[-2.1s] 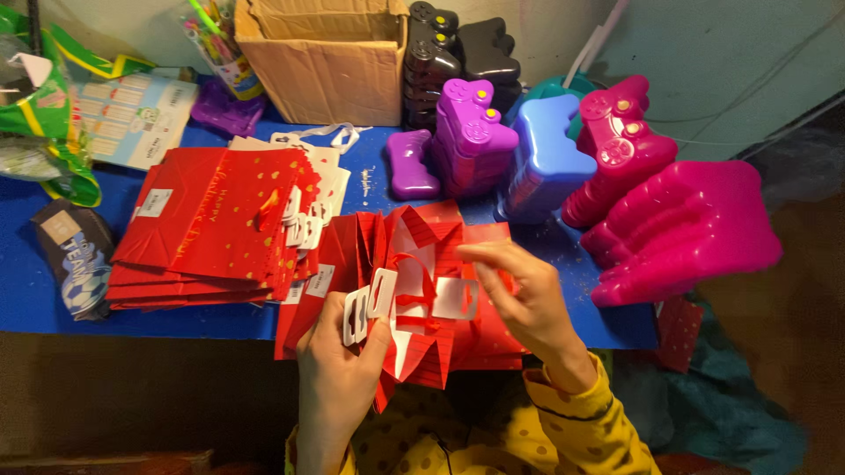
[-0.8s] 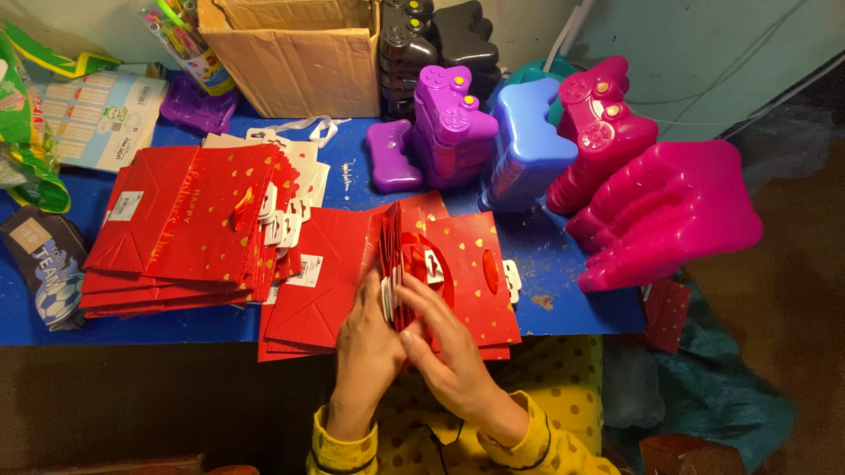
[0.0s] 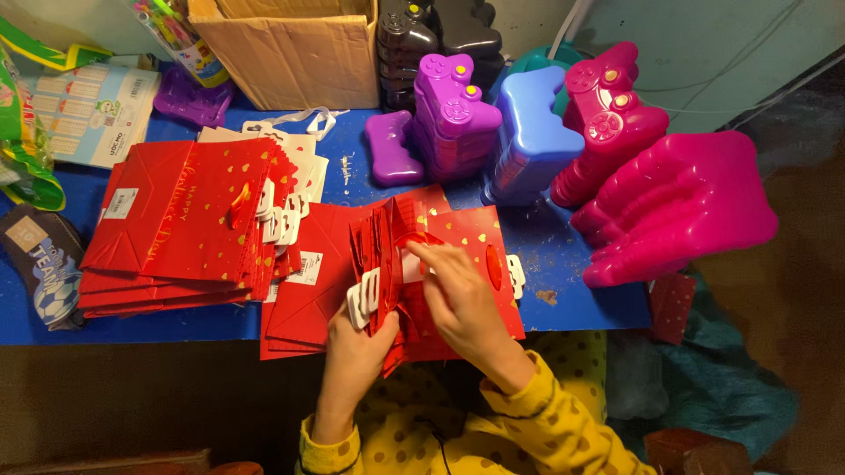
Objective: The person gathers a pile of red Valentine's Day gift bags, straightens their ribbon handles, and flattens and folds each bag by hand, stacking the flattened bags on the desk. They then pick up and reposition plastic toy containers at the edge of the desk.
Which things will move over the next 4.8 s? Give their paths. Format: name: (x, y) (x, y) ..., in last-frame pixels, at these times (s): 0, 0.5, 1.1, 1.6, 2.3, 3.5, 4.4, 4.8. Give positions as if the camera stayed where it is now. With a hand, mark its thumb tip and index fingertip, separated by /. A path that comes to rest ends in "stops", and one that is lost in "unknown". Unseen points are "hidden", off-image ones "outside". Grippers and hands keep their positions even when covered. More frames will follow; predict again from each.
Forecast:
bundle of red gift bags with red ribbons: (385, 274) (362, 274) (351, 285) (376, 271) (382, 281) (369, 284) stops
left hand: (395, 310)/(383, 291) (361, 339)/(353, 317) (348, 345)/(336, 317) (444, 329)/(404, 271) (455, 289)/(441, 278) (430, 271)/(429, 269) (417, 271)/(417, 271) (441, 272)/(437, 263)
right hand: (431, 282)/(417, 241) (390, 324)/(381, 302) (467, 284)/(442, 258) (486, 276)/(481, 249) (468, 287)/(471, 254) (445, 275)/(449, 264) (458, 274)/(456, 280) (464, 271)/(459, 272)

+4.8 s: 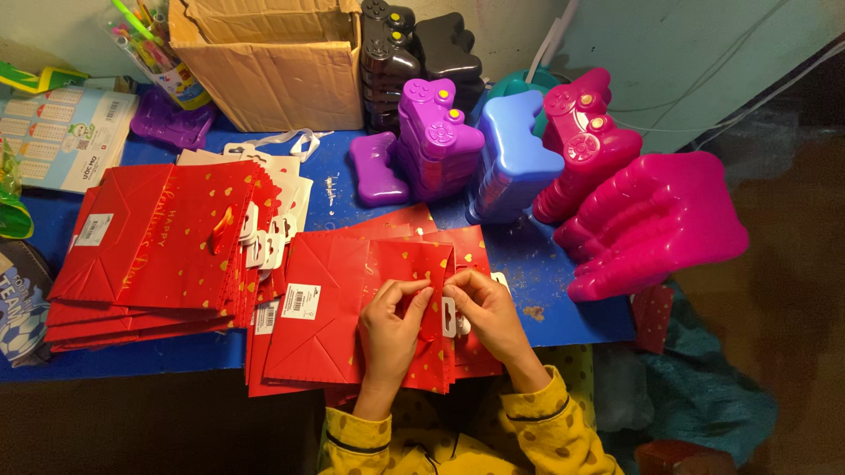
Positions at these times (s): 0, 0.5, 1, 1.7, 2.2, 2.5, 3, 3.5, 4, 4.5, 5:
white 'Packed with Love' gift bag: hidden hidden hidden hidden hidden hidden (690, 266) outside (226, 90) (155, 177) (3, 155)
red Valentine's gift bag with white handles: hidden hidden hidden hidden hidden hidden hidden hidden hidden (240, 154) (87, 51)
red Valentine's gift bag with white handles: hidden hidden hidden hidden hidden hidden hidden hidden hidden (336, 114) (179, 24)
left hand: (428, 291)/(424, 282) (413, 291)/(413, 290) (430, 293)/(426, 284) (659, 386)/(679, 378) (643, 415)/(652, 410) (636, 408)/(644, 401) (692, 445)/(714, 436) outside (329, 305)/(270, 244) (329, 301)/(257, 229) (276, 260)/(159, 221)
right hand: (451, 288)/(446, 290) (450, 288)/(443, 284) (447, 287)/(442, 283) (827, 263)/(835, 250) (614, 284)/(631, 265) (585, 281)/(608, 255) (750, 322)/(779, 285) (820, 395)/(841, 364) (501, 226)/(506, 208) (331, 268)/(317, 226) (265, 273)/(239, 212)

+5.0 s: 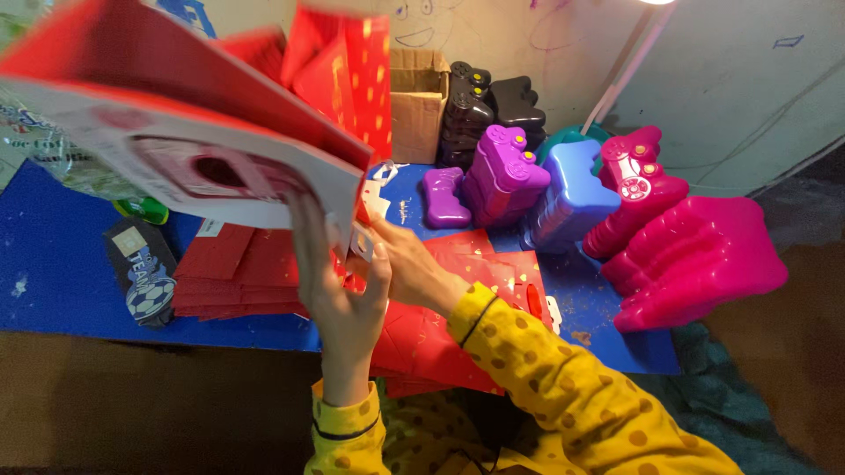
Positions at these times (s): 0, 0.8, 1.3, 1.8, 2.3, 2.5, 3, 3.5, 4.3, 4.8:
white 'Packed with Love' gift bag: (211, 152) (315, 199) (481, 281) (481, 276) (487, 288) (491, 291) (476, 271) (478, 280) (474, 299) (468, 324)
red Valentine's gift bag with white handles: (310, 86) (431, 197) stops
red Valentine's gift bag with white handles: (350, 73) (402, 143) stops
blue controller-shaped container: hidden hidden hidden hidden hidden hidden hidden (707, 302) (584, 294) (579, 299)
left hand: (380, 251)/(308, 208) (382, 319)/(376, 298) (584, 383)/(578, 341) (470, 320)/(483, 281) (471, 268)/(474, 256) (487, 290)/(497, 264) (472, 276)/(487, 252) (439, 270)/(446, 253) (442, 333)/(414, 285) (381, 381)/(391, 285)
right hand: (352, 269)/(343, 215) (431, 287)/(429, 232) (591, 310)/(596, 253) (578, 307)/(597, 276) (514, 381)/(509, 374) (513, 385)/(528, 382) (456, 294)/(454, 279) (688, 342)/(753, 286) (572, 317)/(585, 273) (533, 337)/(524, 257)

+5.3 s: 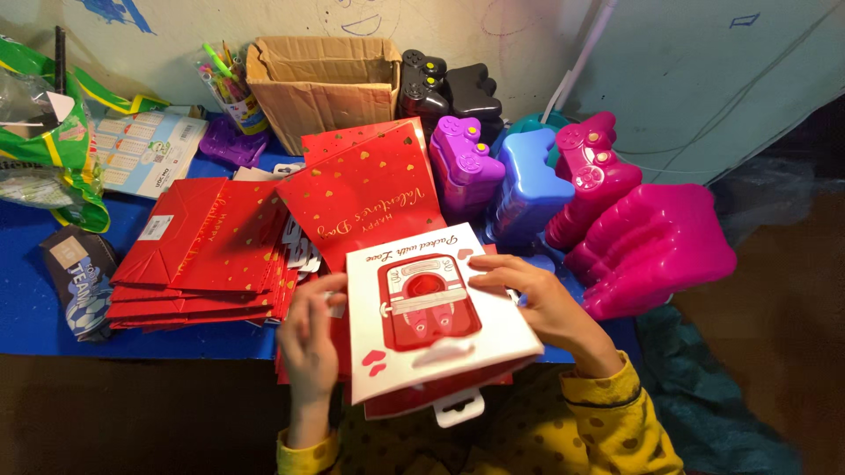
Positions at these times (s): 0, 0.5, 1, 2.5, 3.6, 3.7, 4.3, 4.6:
white 'Packed with Love' gift bag: (429, 310) (462, 283) (363, 274) (178, 279) stops
red Valentine's gift bag with white handles: (363, 195) (363, 195) (363, 195) (372, 215) (410, 267) (422, 270) (425, 272) (380, 251)
left hand: (319, 299)/(341, 281) (371, 312)/(329, 259) (282, 313)/(240, 283) (394, 292)/(393, 264) (327, 283)/(348, 235) (342, 282)/(367, 236) (359, 245)/(377, 217) (297, 193)/(305, 173)
right hand: (485, 312)/(474, 280) (502, 291)/(494, 256) (468, 289)/(453, 263) (437, 301)/(435, 271) (426, 344)/(440, 341) (419, 330)/(443, 335) (383, 298)/(382, 283) (375, 272)/(363, 248)

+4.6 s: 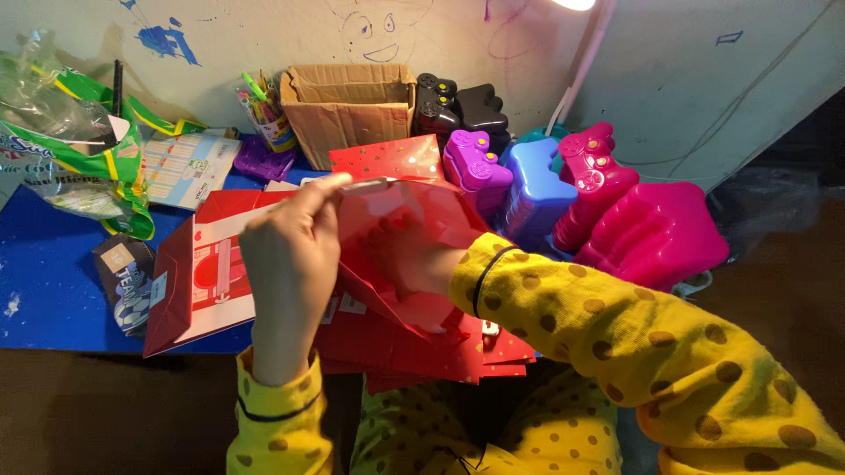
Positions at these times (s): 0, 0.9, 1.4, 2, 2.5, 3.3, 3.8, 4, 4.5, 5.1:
red Valentine's gift bag with white handles: (403, 244) (400, 228) (417, 217) (421, 258) (404, 276) (412, 332) (411, 301) (412, 279) (232, 255) (237, 247)
red Valentine's gift bag with white handles: (383, 158) (383, 158) (383, 158) (383, 158) (383, 158) (383, 158) (383, 158) (383, 158) (383, 158) (400, 197)
left hand: (332, 192)/(339, 175) (329, 229)/(348, 186) (341, 247)/(358, 214) (396, 340)/(306, 261) (346, 308)/(333, 287) (311, 337)/(309, 284) (459, 383)/(399, 294) (392, 324)/(370, 279) (324, 316)/(268, 266) (392, 285)/(406, 253)
right hand: (392, 276)/(381, 254) (425, 286)/(417, 255) (547, 287)/(547, 262) (482, 288)/(511, 226) (450, 290)/(461, 225) (453, 308)/(442, 279) (420, 348)/(418, 304) (412, 371)/(404, 332) (410, 348)/(395, 314) (435, 342)/(422, 314)

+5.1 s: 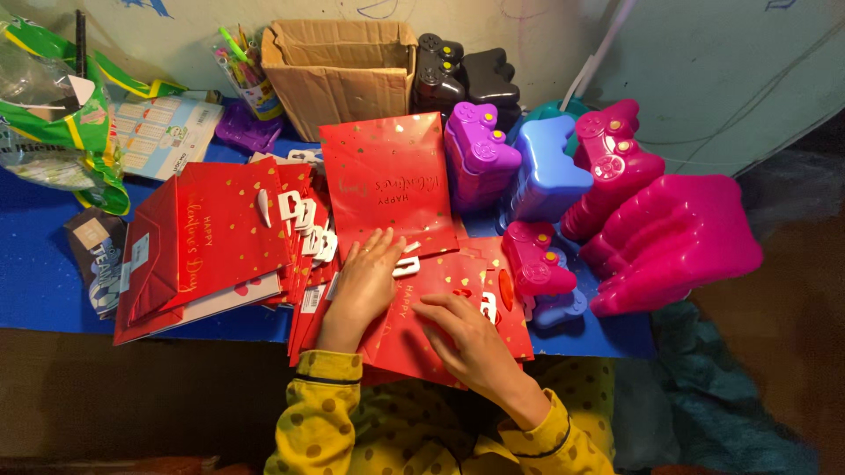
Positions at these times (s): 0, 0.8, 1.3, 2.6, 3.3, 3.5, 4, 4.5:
red Valentine's gift bag with white handles: (389, 187) (440, 212) (478, 294) (392, 340) (339, 323) (352, 323) (410, 270) (301, 324)
pink controller-shaped container: hidden hidden hidden (519, 251) (482, 236) stops
left hand: (386, 269)/(403, 235) (382, 224)/(379, 222) (376, 233)/(388, 206) (276, 274)/(275, 251) (179, 365)/(230, 264) (207, 404)/(253, 297) (356, 346)/(315, 299) (300, 342)/(280, 306)
right hand: (428, 335)/(416, 306) (436, 291)/(425, 266) (436, 325)/(447, 325) (526, 261)/(564, 204) (423, 305)/(423, 219) (428, 289)/(401, 258) (454, 302)/(453, 302) (466, 284)/(457, 266)

